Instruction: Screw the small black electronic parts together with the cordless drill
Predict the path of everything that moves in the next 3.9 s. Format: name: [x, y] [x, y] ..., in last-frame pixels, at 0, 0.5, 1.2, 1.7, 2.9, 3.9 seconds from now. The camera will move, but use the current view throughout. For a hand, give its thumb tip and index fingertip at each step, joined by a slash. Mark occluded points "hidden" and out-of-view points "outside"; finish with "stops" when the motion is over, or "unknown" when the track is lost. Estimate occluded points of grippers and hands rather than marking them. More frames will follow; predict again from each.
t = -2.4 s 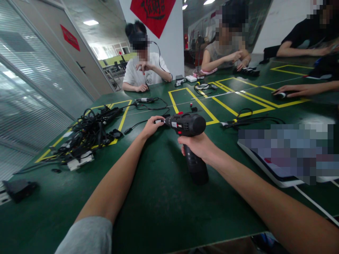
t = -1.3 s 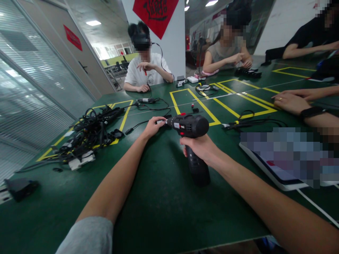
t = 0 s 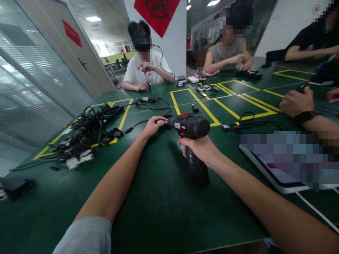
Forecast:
right hand: [179, 143]/[179, 142] [181, 143]/[181, 140] [180, 145]/[181, 143] [180, 145]/[181, 144] [177, 146]/[182, 147] [185, 139]/[185, 140]

